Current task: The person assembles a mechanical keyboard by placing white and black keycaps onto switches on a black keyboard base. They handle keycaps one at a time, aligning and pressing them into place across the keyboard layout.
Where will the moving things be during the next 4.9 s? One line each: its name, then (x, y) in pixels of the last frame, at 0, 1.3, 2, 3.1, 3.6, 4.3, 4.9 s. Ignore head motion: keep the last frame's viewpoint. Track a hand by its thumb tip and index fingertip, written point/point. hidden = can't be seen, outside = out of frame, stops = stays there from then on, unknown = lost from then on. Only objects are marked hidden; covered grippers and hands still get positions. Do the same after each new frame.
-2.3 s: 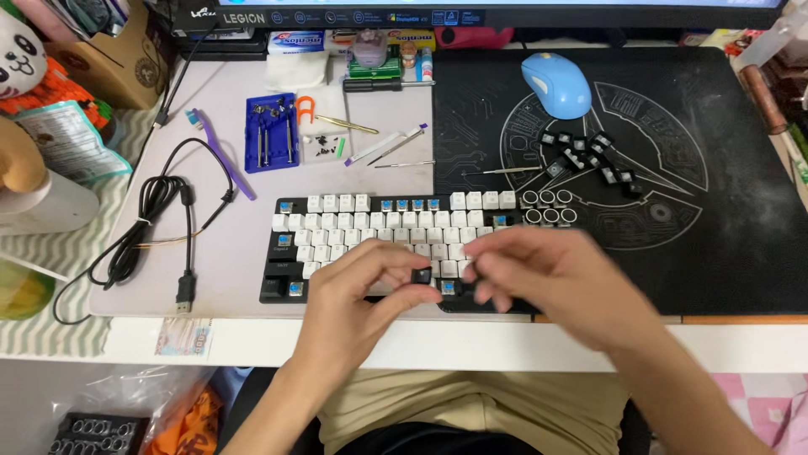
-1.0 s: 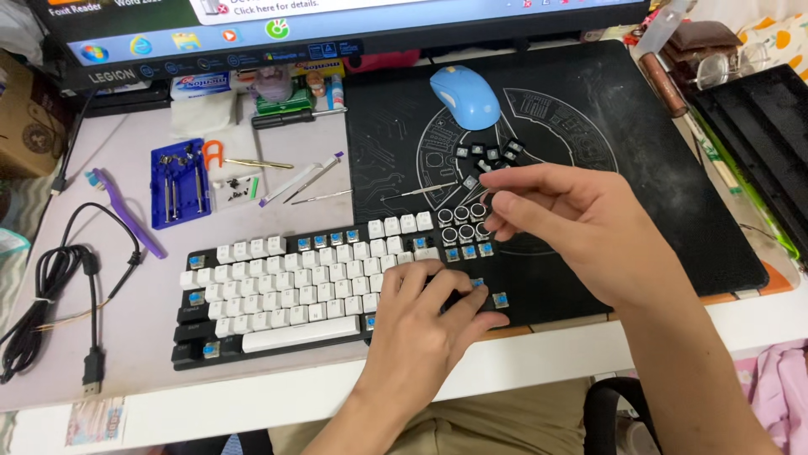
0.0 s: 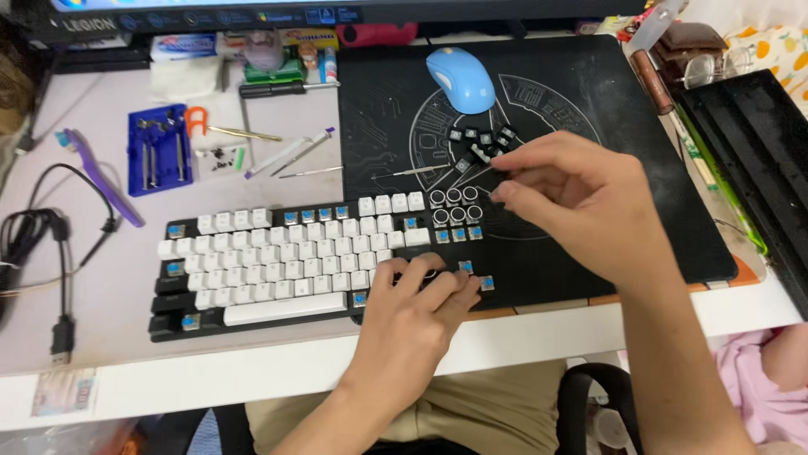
black square keycap: hidden hidden (350, 189) (292, 223) stops
wide black keycap: hidden hidden hidden (521, 172) (470, 183) (102, 256) (143, 281)
left hand: (468, 290)/(475, 275) (463, 306)/(463, 282) (463, 310)/(457, 286) (462, 316)/(458, 295) (434, 284)/(419, 241) (121, 269)/(113, 238) (143, 271)/(149, 253)
right hand: (500, 193)/(495, 169) (491, 217)/(491, 220) (304, 207)/(309, 203) (517, 187)/(518, 171) (495, 191)/(488, 188) (459, 200)/(445, 193) (563, 203)/(539, 184)

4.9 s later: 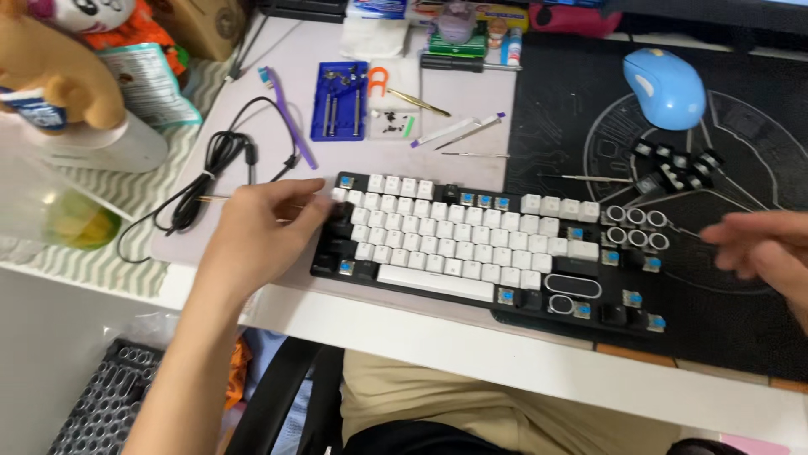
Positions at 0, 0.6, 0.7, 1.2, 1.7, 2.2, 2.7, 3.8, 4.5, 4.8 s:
black square keycap: hidden hidden hidden (749, 224) (695, 235) (640, 248) hidden (651, 249) (656, 255) (655, 255)
left hand: (327, 200)/(326, 186) (345, 208)/(336, 199) (338, 209)/(334, 202) (322, 203)/(313, 195) (334, 211)/(331, 202) (333, 207)/(328, 189) (335, 208)/(330, 188) (510, 299)/(528, 287) (512, 309)/(526, 294) (514, 309)/(527, 294)
right hand: (755, 247)/(726, 217) (711, 263)/(687, 232) (708, 266)/(689, 237) outside (755, 233)/(762, 211) (667, 250)/(634, 233) (735, 239)/(705, 208) (654, 271)/(668, 213) (657, 267)/(659, 261) (656, 268)/(658, 260)

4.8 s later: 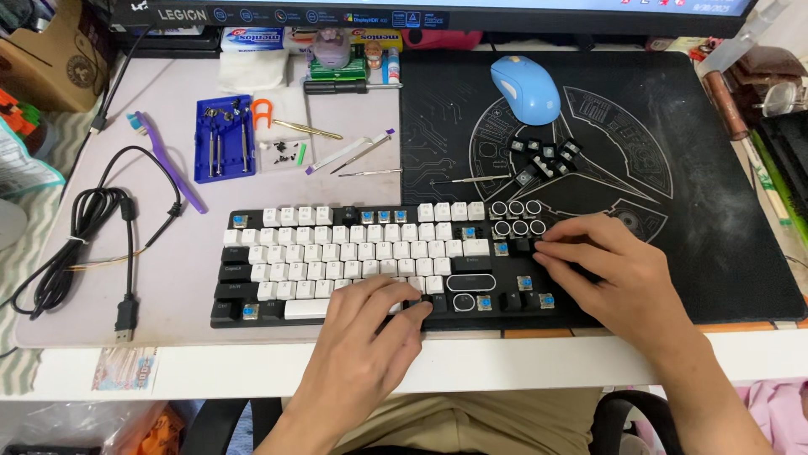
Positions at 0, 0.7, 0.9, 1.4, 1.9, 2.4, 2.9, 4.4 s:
black square keycap: hidden hidden hidden hidden hidden (578, 160) (531, 220) (388, 210)
left hand: (418, 324)/(427, 307) (417, 325)/(426, 308) (417, 325)/(426, 308) (418, 326)/(425, 309) (415, 328)/(422, 311) (413, 329)/(422, 312) (416, 325)/(422, 310) (406, 333)/(413, 316)
right hand: (537, 258)/(537, 250) (568, 232)/(567, 231) (543, 260)/(538, 254) (622, 195)/(617, 198) (545, 200)/(549, 135) (580, 176)/(582, 154) (529, 233)/(519, 207) (372, 210)/(367, 204)

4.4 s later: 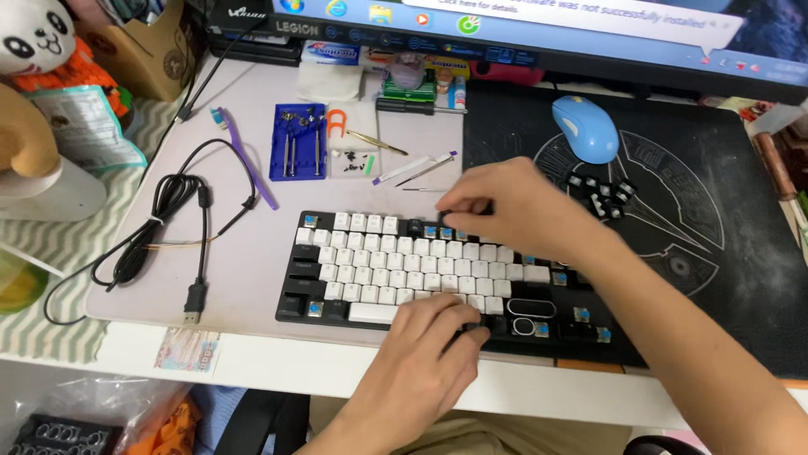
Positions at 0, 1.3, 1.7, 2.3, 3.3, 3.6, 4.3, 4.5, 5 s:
black square keycap: hidden hidden (619, 212) (553, 225) (631, 253) (657, 256) (628, 261) (623, 262) (605, 263)
round silver-rimmed keycap: (596, 261) (596, 261) (596, 261) (596, 261) (596, 261) (600, 258) (611, 250) (557, 227) (522, 230)
left hand: (473, 349)/(482, 333) (475, 350)/(485, 336) (481, 348)/(489, 334) (481, 354)/(488, 337) (538, 311)/(545, 286) (602, 272)/(594, 256) (602, 258)/(603, 243) (553, 243)/(558, 230) (516, 246)/(532, 224)
right hand: (446, 226)/(440, 219) (496, 214)/(483, 201) (621, 226)/(616, 208) (566, 239)/(537, 216) (628, 265)/(638, 246) (644, 257)/(657, 244) (630, 271)/(636, 256) (625, 270)/(625, 260) (618, 271)/(610, 266)

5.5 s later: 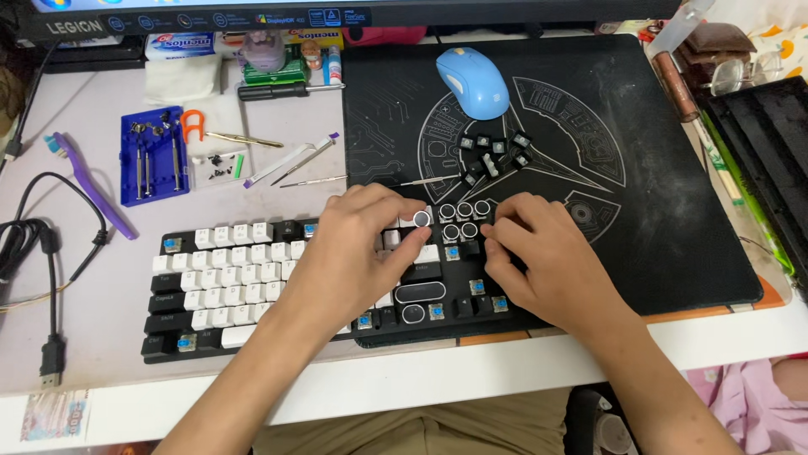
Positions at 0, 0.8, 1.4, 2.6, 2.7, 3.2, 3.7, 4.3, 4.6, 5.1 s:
round silver-rimmed keycap: (422, 219) (422, 234) (423, 235) (457, 247) (459, 249) (456, 250) stops
black square keycap: hidden hidden hidden hidden hidden hidden hidden (498, 166) (401, 238) (317, 317)
left hand: (419, 233)/(426, 213) (420, 250)/(425, 230) (422, 250)/(429, 228) (459, 263)/(453, 246) (464, 262)/(455, 246) (456, 265)/(452, 242) (458, 270)/(453, 261) (287, 314)/(288, 298) (291, 316)/(284, 304) (304, 335)/(299, 301)
right hand: (487, 238)/(496, 248) (500, 226)/(492, 231) (498, 226)/(489, 232) (521, 208)/(505, 207) (509, 230)/(493, 226) (489, 256)/(460, 251) (532, 182)/(519, 160) (500, 177)/(499, 150) (430, 231)/(422, 249) (352, 290)/(366, 319)

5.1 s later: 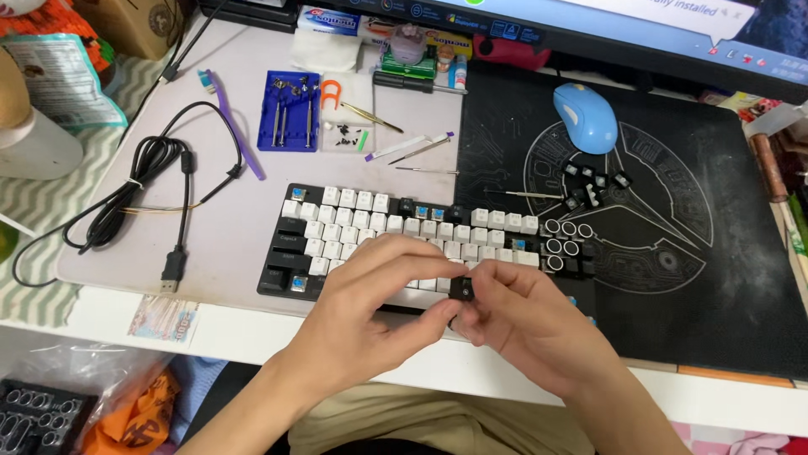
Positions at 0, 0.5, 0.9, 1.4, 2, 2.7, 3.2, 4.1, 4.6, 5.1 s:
black square keycap: (462, 288) (427, 282) (421, 204) (422, 206) (431, 207) (423, 205) stops
black square keycap: hidden hidden hidden hidden hidden (642, 154) (584, 180) (478, 305) (467, 298) (474, 293)
left hand: (454, 300)/(460, 269) (430, 301)/(427, 273) (387, 256)/(388, 236) (400, 245)/(398, 212) (441, 228)/(435, 204) (447, 237)/(433, 208) (443, 234)/(431, 206) (441, 248)/(427, 202) (469, 307)/(454, 300) (473, 304)/(462, 298)
right hand: (478, 275)/(480, 305) (441, 295)/(435, 283) (425, 205)/(424, 211) (427, 207)/(424, 214) (435, 205)/(431, 213) (653, 161)/(645, 161) (599, 187)/(596, 193) (478, 314)/(471, 290) (465, 312)/(471, 305) (527, 268)/(529, 262)

